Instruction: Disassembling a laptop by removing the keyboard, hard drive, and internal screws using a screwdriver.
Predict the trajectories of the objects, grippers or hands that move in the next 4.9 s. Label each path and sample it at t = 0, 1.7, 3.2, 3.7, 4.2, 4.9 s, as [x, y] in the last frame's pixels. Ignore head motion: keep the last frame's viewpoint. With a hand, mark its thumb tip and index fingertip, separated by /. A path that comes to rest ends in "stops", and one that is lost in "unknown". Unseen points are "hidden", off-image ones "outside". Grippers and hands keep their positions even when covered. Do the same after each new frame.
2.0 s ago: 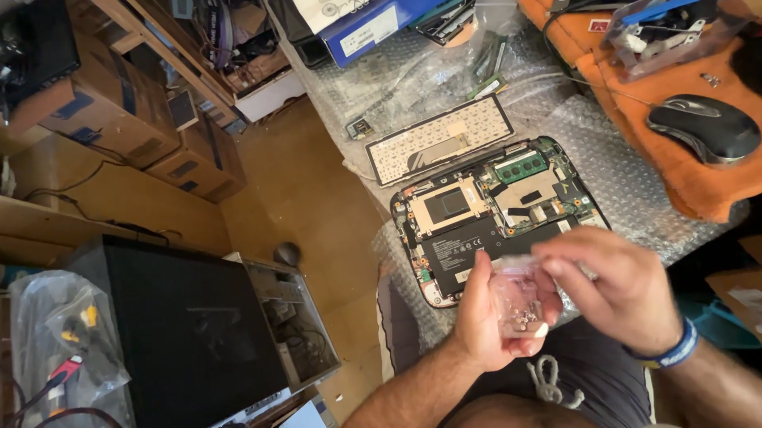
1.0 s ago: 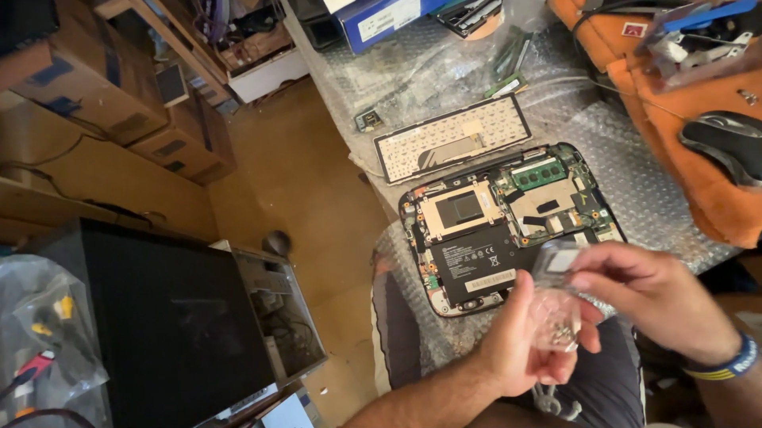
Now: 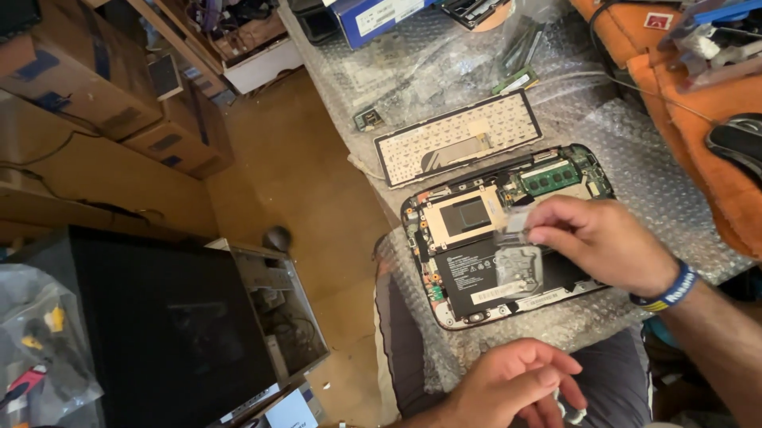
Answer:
green and black screwdriver: hidden outside outside outside outside [671, 297]
right hand: [532, 237]/[528, 231] outside outside outside outside/[756, 390] [710, 308]/[694, 290]

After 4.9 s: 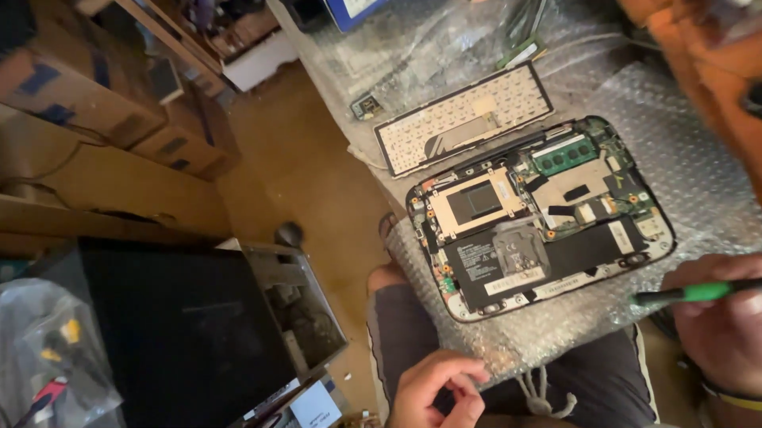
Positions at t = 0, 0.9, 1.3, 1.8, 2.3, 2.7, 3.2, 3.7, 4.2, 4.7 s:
green and black screwdriver: [697, 292] [619, 256] [607, 260] [612, 250] [615, 251] [626, 256] [625, 255] [631, 256] [656, 285] [668, 286]
left hand: [480, 390]/[484, 363] [426, 309]/[437, 297] [423, 303]/[435, 293] [453, 291]/[456, 275] [522, 267]/[516, 261] [513, 264]/[512, 270] [511, 268]/[509, 276] [531, 270]/[523, 275] [518, 284]/[517, 281] [507, 296]/[510, 286]
right hand: [741, 300]/[722, 280] [665, 280]/[650, 258] [648, 281]/[633, 260] [655, 262]/[639, 255] [666, 264]/[642, 250] [672, 267]/[648, 254] [663, 262]/[641, 252] [672, 267]/[648, 254] [713, 309]/[677, 285] [713, 305]/[686, 285]

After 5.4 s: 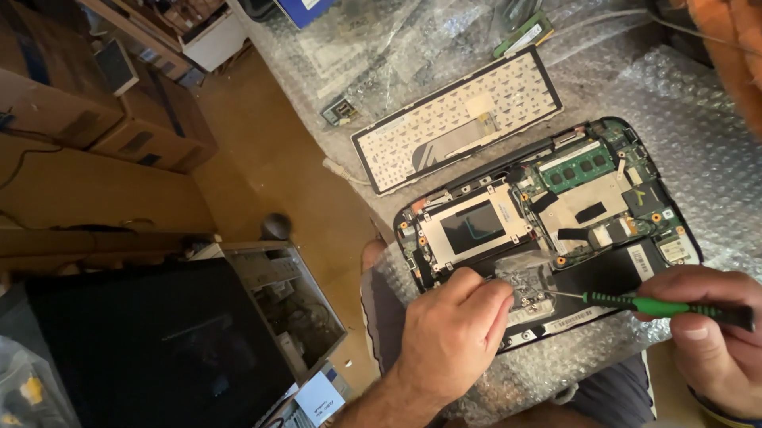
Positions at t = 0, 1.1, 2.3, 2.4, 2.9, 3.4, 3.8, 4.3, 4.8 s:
green and black screwdriver: [649, 307] [654, 312] [678, 335] [673, 341] [666, 346] [659, 345] [663, 328] [723, 226] [598, 278]
left hand: [508, 292]/[502, 292] [532, 305]/[524, 294] [500, 312]/[498, 310] [500, 314]/[498, 308] [511, 336]/[503, 323] [514, 336]/[509, 322] [512, 329]/[499, 300] [432, 307]/[413, 264] [409, 302]/[401, 264]
right hand: [690, 322]/[667, 288] [693, 327]/[665, 296] [740, 325]/[693, 309] [739, 339]/[694, 319] [716, 356]/[692, 328] [697, 356]/[677, 326] [675, 336]/[658, 325] [737, 237]/[708, 214] [617, 277]/[599, 276]

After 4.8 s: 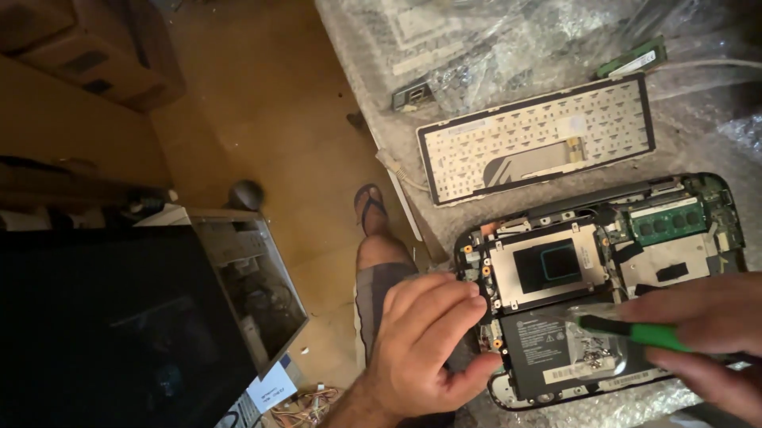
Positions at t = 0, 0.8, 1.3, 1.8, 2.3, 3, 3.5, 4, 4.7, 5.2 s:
green and black screwdriver: [645, 333] [610, 327] [613, 326] [610, 325] [591, 336] [551, 325] [552, 324] [545, 315] [657, 366] [725, 397]
left hand: [499, 357]/[481, 304] [484, 361]/[468, 309] [480, 360]/[464, 308] [481, 364]/[469, 310] [510, 372]/[506, 300] [509, 371]/[502, 301] [505, 373]/[498, 299] [508, 373]/[501, 297] [519, 377]/[509, 304] [529, 393]/[507, 316]
right hand: [672, 338]/[643, 329] [612, 348]/[625, 340] [618, 350]/[635, 337] [612, 343]/[627, 343] [587, 388]/[604, 334] [554, 360]/[579, 329] [544, 360]/[584, 334] [551, 354]/[602, 332] [581, 328]/[590, 350] [736, 425]/[753, 392]

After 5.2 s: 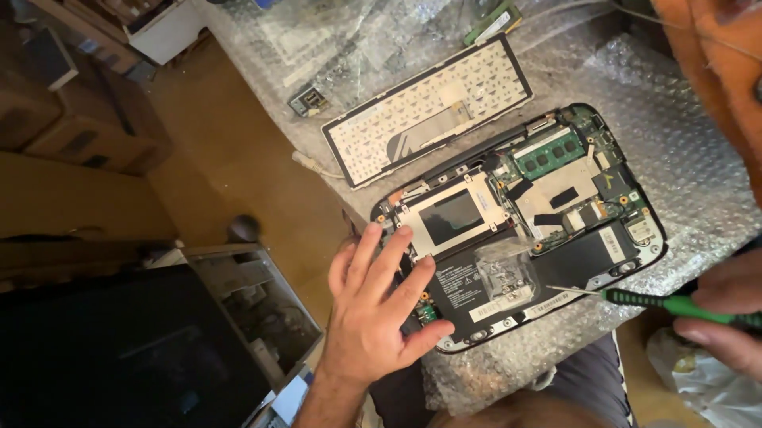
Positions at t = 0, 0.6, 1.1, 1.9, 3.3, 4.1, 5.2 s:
green and black screwdriver: [675, 306] [644, 309] [645, 303] [638, 301] [609, 305] [644, 302] [643, 304]
left hand: [452, 326]/[430, 266] [509, 324]/[493, 302] [543, 335]/[519, 290] [520, 346]/[484, 294] [524, 340]/[495, 290] [523, 311]/[523, 295] [521, 310]/[516, 314]
right hand: [690, 329]/[697, 295] [671, 332]/[660, 298] [672, 327]/[662, 290] [667, 325]/[655, 288] [634, 330]/[629, 287] [682, 308]/[664, 286] [682, 311]/[665, 284]

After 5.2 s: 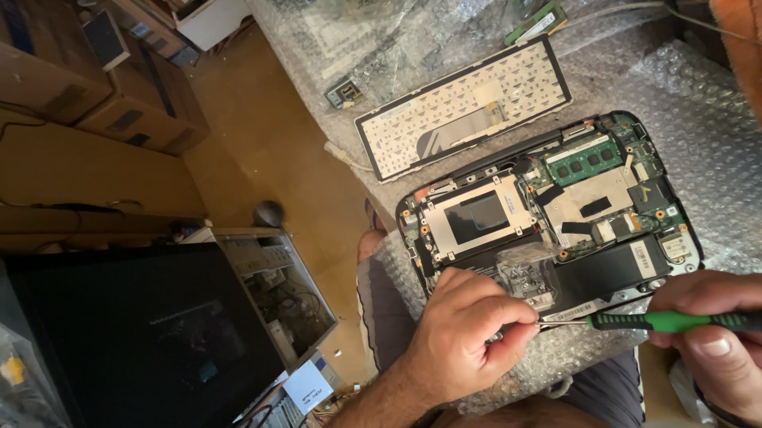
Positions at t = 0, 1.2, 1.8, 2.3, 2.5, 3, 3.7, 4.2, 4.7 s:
green and black screwdriver: [664, 321] [663, 327] [670, 329] [669, 329] [666, 332] [665, 334] [670, 338] [585, 219] [479, 211]
left hand: [536, 315]/[530, 318] [540, 325]/[523, 322] [545, 327]/[530, 324] [548, 333]/[532, 326] [542, 333]/[527, 324] [537, 337]/[520, 326] [522, 342]/[513, 331] [417, 303]/[394, 259] [402, 298]/[384, 251]
right hand: [707, 332]/[691, 303] [701, 338]/[683, 316] [712, 342]/[695, 318] [710, 344]/[692, 311] [705, 347]/[693, 318] [703, 347]/[690, 319] [689, 358]/[690, 322] [590, 222]/[589, 225] [488, 234]/[482, 199]

